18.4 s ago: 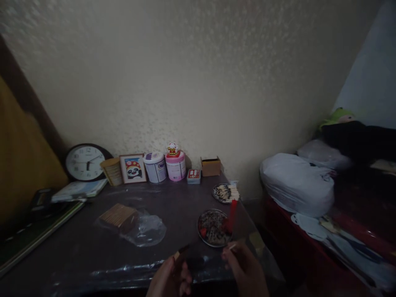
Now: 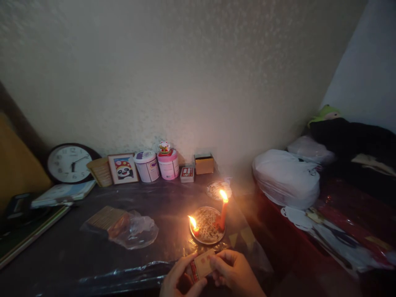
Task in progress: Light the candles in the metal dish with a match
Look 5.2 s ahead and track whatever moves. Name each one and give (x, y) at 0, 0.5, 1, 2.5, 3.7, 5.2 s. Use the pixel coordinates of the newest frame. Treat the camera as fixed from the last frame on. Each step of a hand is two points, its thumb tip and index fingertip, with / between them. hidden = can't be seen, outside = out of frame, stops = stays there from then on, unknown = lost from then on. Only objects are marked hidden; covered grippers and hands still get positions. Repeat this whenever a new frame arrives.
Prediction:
brown cardboard matchbook: (202, 265) (198, 264) (197, 271) (194, 278) stops
right hand: (209, 255)/(214, 270) (204, 272)/(204, 262) (195, 293)/(203, 296) outside outside outside

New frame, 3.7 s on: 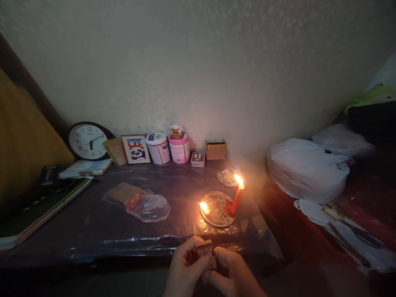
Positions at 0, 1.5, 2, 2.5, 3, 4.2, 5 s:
left hand: (211, 252)/(209, 260) (215, 258)/(211, 267) (216, 257)/(212, 266) (216, 256)/(213, 265) (215, 256)/(212, 265) (210, 248)/(213, 264) (206, 252)/(212, 267)
right hand: (206, 276)/(209, 276) (206, 281)/(206, 278) stops

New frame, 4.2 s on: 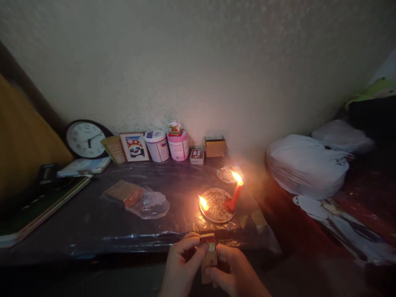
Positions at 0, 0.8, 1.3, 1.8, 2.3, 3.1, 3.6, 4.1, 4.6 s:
brown cardboard matchbook: (209, 253) (209, 253) (209, 255) (207, 252) (206, 252) (213, 240) stops
left hand: (209, 243)/(212, 259) (204, 248)/(210, 262) (203, 249)/(209, 264) (212, 250)/(212, 239) (208, 241)/(208, 241) (218, 252)/(213, 232) (222, 255)/(215, 232) stops
right hand: (208, 276)/(208, 278) (207, 276)/(204, 276) (207, 280)/(205, 281) (211, 278)/(211, 285) (211, 259)/(210, 258) (216, 247)/(211, 251) stops

